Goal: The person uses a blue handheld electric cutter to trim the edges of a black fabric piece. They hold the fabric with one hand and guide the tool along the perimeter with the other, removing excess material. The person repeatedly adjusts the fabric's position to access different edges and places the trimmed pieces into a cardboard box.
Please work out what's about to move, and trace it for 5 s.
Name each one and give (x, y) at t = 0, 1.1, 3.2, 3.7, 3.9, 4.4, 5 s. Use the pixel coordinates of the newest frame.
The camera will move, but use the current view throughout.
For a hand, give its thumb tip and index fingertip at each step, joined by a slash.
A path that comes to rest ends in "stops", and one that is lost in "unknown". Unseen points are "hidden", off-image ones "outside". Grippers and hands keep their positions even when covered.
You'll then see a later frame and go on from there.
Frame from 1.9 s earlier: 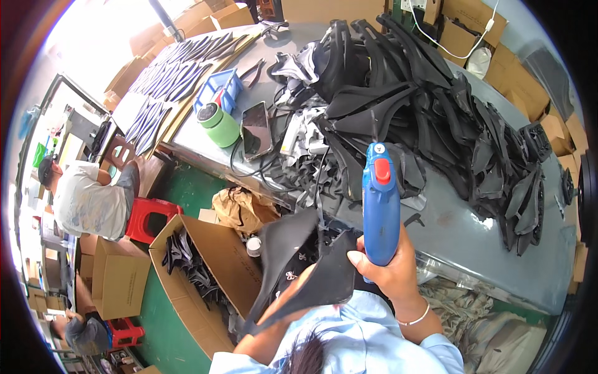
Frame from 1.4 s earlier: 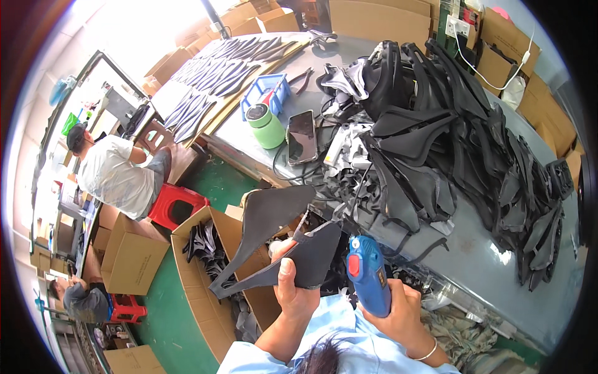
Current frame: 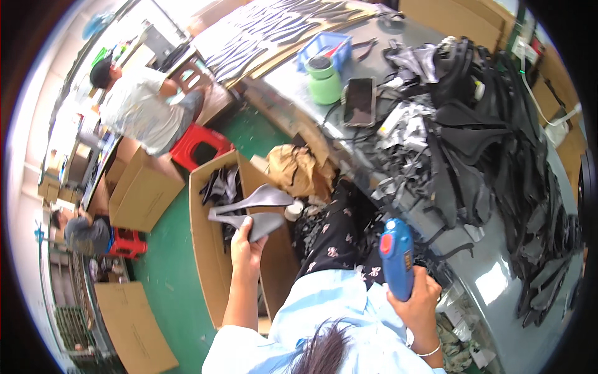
blue electric cutter: (397, 258) (433, 264) (442, 249) (448, 243) (453, 247) (469, 243) (379, 277)
black forked fabric piece: hidden hidden (387, 292) (397, 294) (394, 293) (391, 268) (376, 220)
left hand: (246, 222)/(249, 221) (468, 189)/(467, 192) (402, 267)/(409, 259) (410, 260)/(411, 258) (410, 251)/(413, 244) (373, 241)/(377, 236) (351, 232)/(345, 218)
right hand: (389, 291)/(408, 272) (410, 290)/(436, 276) (419, 276)/(438, 266) (420, 274)/(435, 261) (425, 279)/(441, 259) (430, 274)/(451, 260) (371, 308)/(394, 291)

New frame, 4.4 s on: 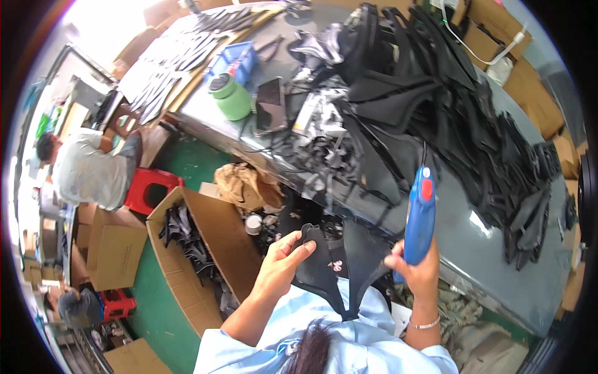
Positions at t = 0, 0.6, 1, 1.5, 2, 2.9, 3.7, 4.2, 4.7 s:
blue electric cutter: (420, 215) (335, 275) (333, 275) (373, 219) (394, 200) (338, 266) (342, 260) (335, 265) (334, 264)
black forked fabric piece: (340, 265) (304, 224) (316, 223) (335, 272) (323, 271) (248, 265) (226, 244) (219, 255) (204, 229)
left hand: (312, 244)/(317, 237) (282, 243)/(273, 231) (298, 250)/(292, 236) (333, 263)/(338, 244) (342, 276)/(354, 252) (260, 256)/(259, 212) (265, 239)/(266, 204) (272, 236)/(265, 206) (285, 236)/(286, 214)
right hand: (385, 259)/(406, 237) (338, 306)/(354, 284) (334, 308)/(352, 284) (349, 273)/(374, 239) (365, 260)/(387, 226) (330, 308)/(357, 276) (343, 296)/(362, 268) (333, 303)/(355, 274) (342, 297)/(356, 269)

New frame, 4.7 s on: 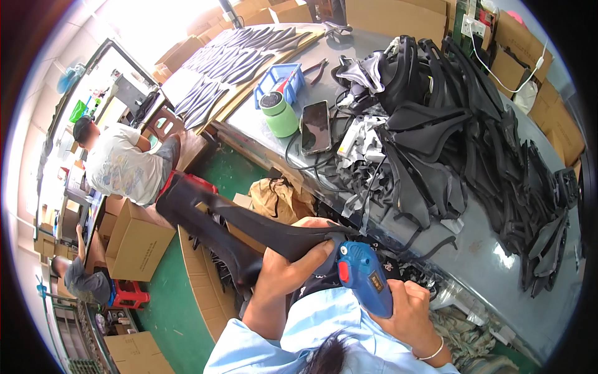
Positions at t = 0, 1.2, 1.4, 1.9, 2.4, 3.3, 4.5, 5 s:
blue electric cutter: (364, 278) (392, 258) (363, 273) (370, 276) (367, 279) (360, 287) (356, 278) (354, 274)
black forked fabric piece: (252, 234) (319, 237) (318, 240) (287, 267) (271, 273) (250, 247) (288, 258) (293, 258)
left hand: (326, 247)/(329, 227) (357, 285)/(355, 270) (330, 261)/(354, 222) (312, 242)/(311, 216) (324, 251)/(330, 230) (325, 262)/(336, 247) (303, 244)/(288, 220) (311, 247)/(304, 218)
right hand: (368, 309)/(385, 283) (370, 299)/(393, 271) (359, 311)/(375, 284) (364, 312)/(387, 285) (365, 314)/(385, 285) (372, 313)/(383, 295) (350, 315)/(373, 289) (359, 306)/(374, 282)

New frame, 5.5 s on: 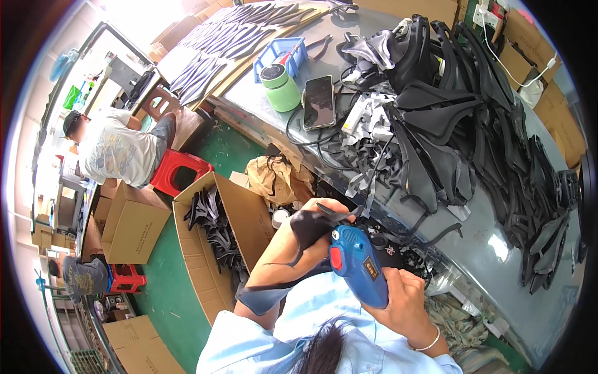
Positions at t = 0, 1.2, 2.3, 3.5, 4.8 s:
blue electric cutter: (358, 265) (395, 236) (373, 262) (376, 261) (464, 226)
black forked fabric piece: (301, 243) (312, 209) (281, 202) hidden hidden
black forked fabric piece: (436, 107) (436, 107) (436, 107) (436, 107) (426, 120)
left hand: (341, 237)/(342, 212) (307, 227)/(319, 203) (291, 223)/(301, 204) (257, 291)/(258, 291) (373, 104)/(384, 101)
right hand: (363, 298)/(380, 274) (374, 273)/(402, 250) (377, 292)/(394, 270) (372, 293)/(393, 271) (432, 253)/(449, 243)

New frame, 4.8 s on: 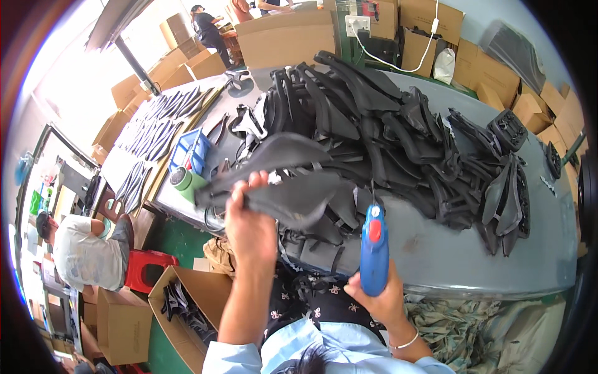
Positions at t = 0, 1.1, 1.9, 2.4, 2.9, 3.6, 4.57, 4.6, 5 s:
blue electric cutter: (374, 250) (299, 304) (288, 313) (323, 242) (297, 286) (292, 309) stops
black forked fabric piece: (285, 182) (236, 281) (251, 275) (276, 307) (204, 314) (190, 314) stops
left hand: (237, 190)/(244, 184) (235, 292)/(231, 278) (262, 310)/(251, 293) (303, 355)/(300, 338) (215, 312)/(230, 281) (206, 302)/(221, 278) (220, 298)/(216, 278) (221, 298)/(217, 278) (235, 297)/(230, 278)
right hand: (346, 287)/(367, 270) (303, 332)/(318, 309) (297, 342)/(307, 316) (299, 295)/(317, 269) (289, 330)/(307, 300) (298, 342)/(309, 315) (308, 337)/(312, 313) (307, 339)/(312, 314) (300, 342)/(309, 315)

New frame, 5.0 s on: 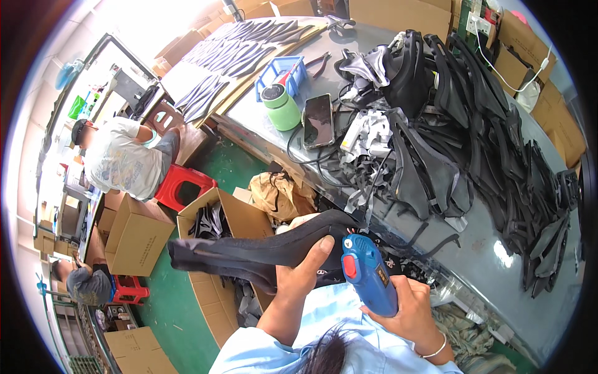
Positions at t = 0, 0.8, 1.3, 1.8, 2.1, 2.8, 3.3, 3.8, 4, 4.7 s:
blue electric cutter: (368, 274) (359, 281) (365, 282) (354, 287) (369, 272) (368, 273) (368, 281) (361, 284) (353, 285) (361, 274)
black forked fabric piece: (266, 251) (295, 222) (312, 243) (296, 237) (278, 268) (263, 273) (248, 230) (247, 231) (258, 228) (294, 244)
left hand: (327, 241)/(323, 217) (350, 252)/(355, 236) (359, 267)/(362, 253) (292, 220)/(299, 197) (302, 233)/(302, 206) (326, 242)/(332, 221) (321, 254)/(328, 237) (330, 259)/(344, 245) (334, 257)/(347, 244) (292, 229)/(278, 202)
right hand: (365, 308)/(387, 281) (354, 321)/(375, 290) (355, 323)/(381, 293) (351, 326)/(370, 292) (361, 312)/(387, 280) (366, 309)/(390, 281) (375, 308)/(391, 287) (371, 310)/(385, 294) (360, 314)/(379, 293) (357, 310)/(379, 285)

